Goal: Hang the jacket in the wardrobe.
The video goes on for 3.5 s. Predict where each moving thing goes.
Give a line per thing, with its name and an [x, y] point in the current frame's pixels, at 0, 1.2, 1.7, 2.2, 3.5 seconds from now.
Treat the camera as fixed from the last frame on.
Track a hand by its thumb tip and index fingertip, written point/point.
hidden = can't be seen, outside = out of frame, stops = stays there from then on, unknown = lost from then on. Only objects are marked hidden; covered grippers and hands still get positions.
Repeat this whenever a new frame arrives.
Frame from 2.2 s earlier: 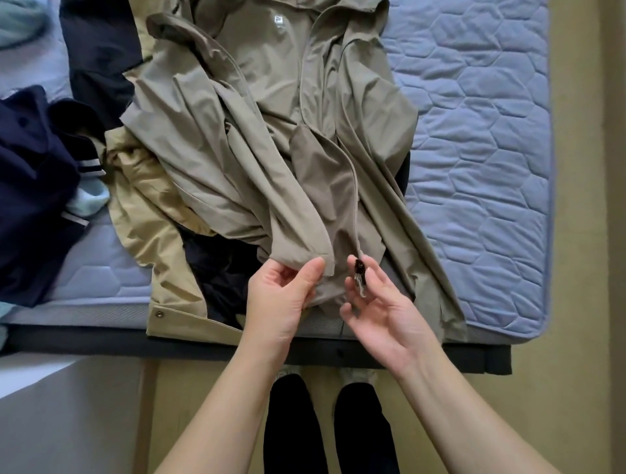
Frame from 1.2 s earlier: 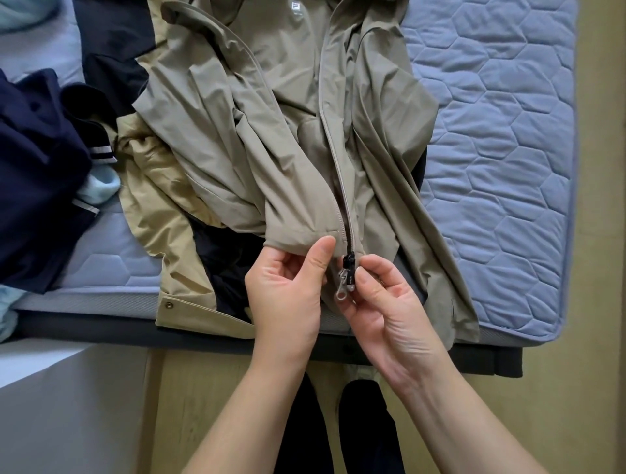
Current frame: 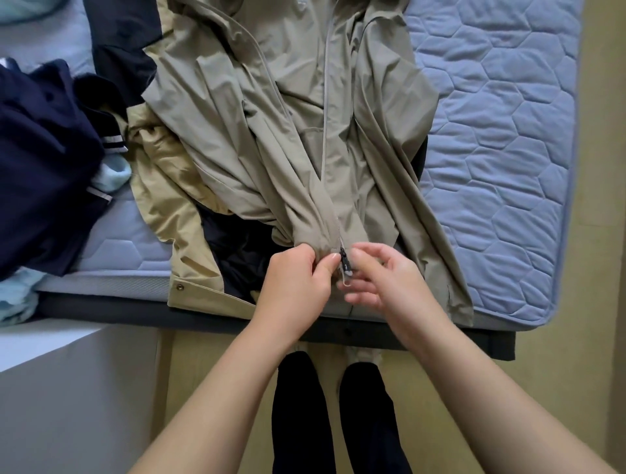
olive-grey zip jacket: [308, 122] [295, 148] [304, 137] [320, 144] hidden
left hand: [336, 250]/[311, 278] [228, 248]/[232, 253] [274, 179]/[265, 188] [326, 72]/[306, 102] unknown
right hand: [348, 252]/[347, 248] [375, 88]/[365, 89] [389, 97]/[379, 95] [381, 145]/[379, 135] unknown

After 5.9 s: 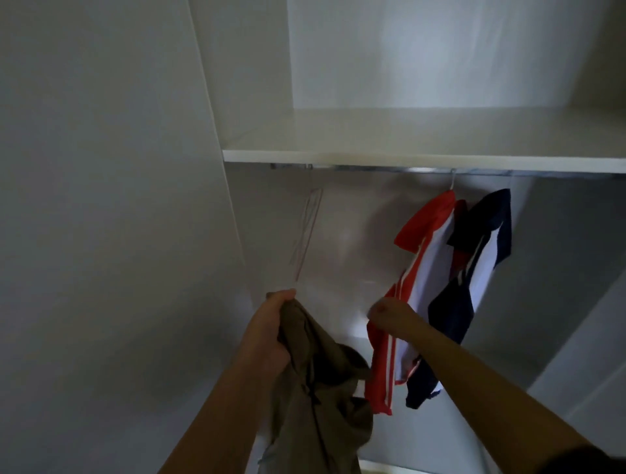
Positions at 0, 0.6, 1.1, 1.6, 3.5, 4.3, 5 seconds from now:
olive-grey zip jacket: [318, 396] [288, 340] [292, 346] [304, 368] [371, 400] [379, 358] [401, 296]
pink hanger: [310, 227] [306, 213] [318, 207] [371, 232] [424, 371] [379, 272] [413, 254]
red and white track jacket: [416, 288] [416, 288] [416, 288] [416, 288] [416, 288] [416, 288] [455, 261]
left hand: [298, 293]/[303, 298] [271, 263]/[272, 270] [276, 263]/[278, 271] [291, 270]/[293, 273] [339, 273]/[344, 278] [363, 272]/[361, 276] [395, 252]/[392, 250]
right hand: [368, 311]/[369, 318] [300, 250]/[300, 252] [335, 233]/[324, 228] [392, 266]/[380, 264] [437, 365]/[439, 391] [382, 282]/[377, 286] [476, 267]/[473, 253]

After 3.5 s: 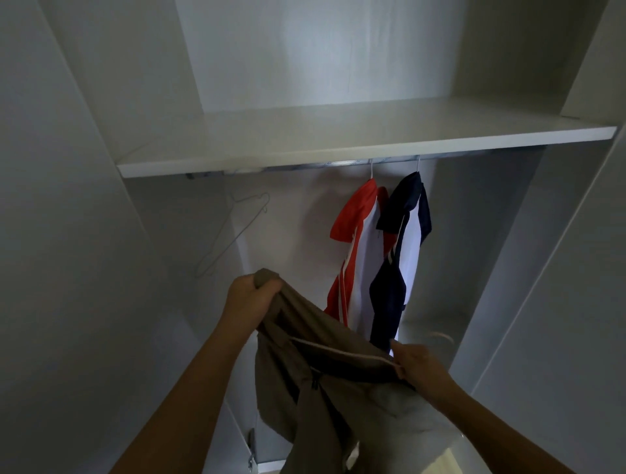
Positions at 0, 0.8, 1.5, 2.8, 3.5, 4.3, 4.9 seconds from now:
olive-grey zip jacket: [333, 401] [330, 348] [346, 281] [350, 267] [353, 266] [354, 272] [349, 263]
pink hanger: [377, 357] [318, 270] [349, 244] [341, 198] stops
red and white track jacket: [357, 259] [357, 259] [386, 242] [391, 216] [391, 216] [391, 216] [394, 230]
left hand: [279, 279]/[285, 283] [304, 272]/[303, 276] [332, 246]/[330, 244] [324, 195]/[320, 201] [308, 233]/[311, 227] [336, 286]/[327, 296] [338, 244]/[338, 245]
right hand: [387, 346]/[393, 370] [324, 278]/[320, 284] [404, 246]/[400, 234] [365, 262]/[360, 247] [333, 272]/[333, 279] [343, 244]/[342, 255] [391, 232]/[390, 223]

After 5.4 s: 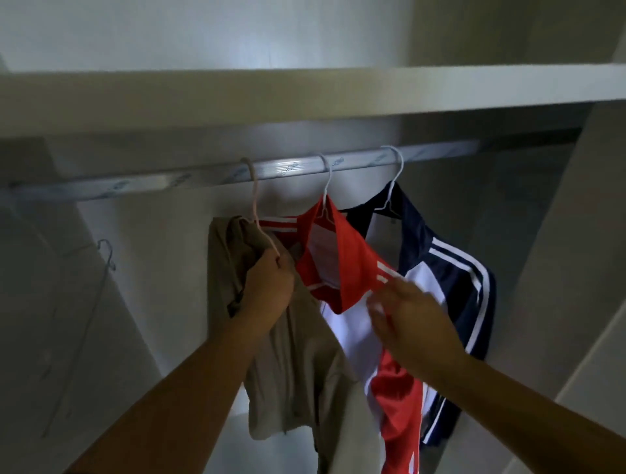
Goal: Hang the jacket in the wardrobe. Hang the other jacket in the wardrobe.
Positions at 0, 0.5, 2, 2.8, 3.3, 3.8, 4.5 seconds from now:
olive-grey zip jacket: [293, 352] [277, 357] [312, 345] outside hidden hidden hidden
pink hanger: [262, 233] [258, 229] [289, 229] outside hidden hidden hidden
red and white track jacket: [362, 323] [330, 336] [374, 317] outside hidden hidden hidden
navy and white track jacket: [430, 293] [420, 311] [408, 277] [408, 277] hidden hidden hidden
left hand: [282, 252]/[282, 258] [269, 258]/[271, 263] [300, 249]/[306, 265] outside unknown
right hand: [369, 307]/[369, 313] [376, 276]/[382, 288] [391, 281]/[393, 275] unknown

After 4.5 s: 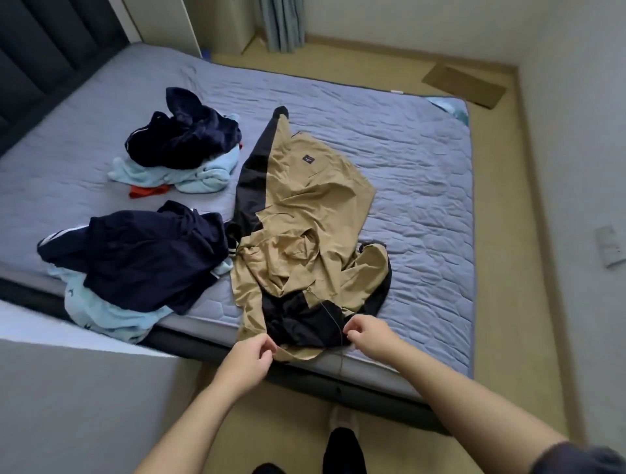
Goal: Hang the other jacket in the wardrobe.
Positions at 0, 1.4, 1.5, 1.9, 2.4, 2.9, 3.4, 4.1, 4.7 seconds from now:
tan and black jacket: [305, 244] [335, 250] [334, 256] [334, 258] [328, 252] [324, 252] [332, 247] [352, 198] [369, 69]
left hand: [270, 352]/[277, 355] [340, 291]/[342, 295] [312, 303]/[311, 302] [322, 316]/[322, 319] [296, 301]/[302, 294] [291, 302]/[312, 292] [298, 260]/[307, 251] [382, 41]/[386, 42] outside
right hand: [351, 333]/[341, 335] [401, 311]/[399, 294] [382, 309]/[381, 287] [361, 316]/[347, 303] [319, 295]/[313, 291] [315, 312]/[313, 309] [328, 288]/[323, 292] [458, 205]/[443, 205] outside

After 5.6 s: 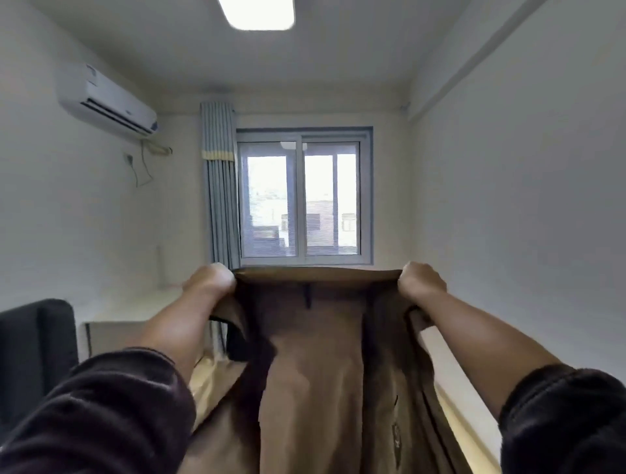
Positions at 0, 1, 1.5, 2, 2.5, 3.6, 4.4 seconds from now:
tan and black jacket: [318, 381] [325, 386] outside outside outside outside outside
left hand: [224, 284]/[224, 288] [278, 285]/[278, 279] outside outside outside outside outside
right hand: [415, 280]/[409, 282] [371, 291]/[360, 282] outside outside outside outside outside

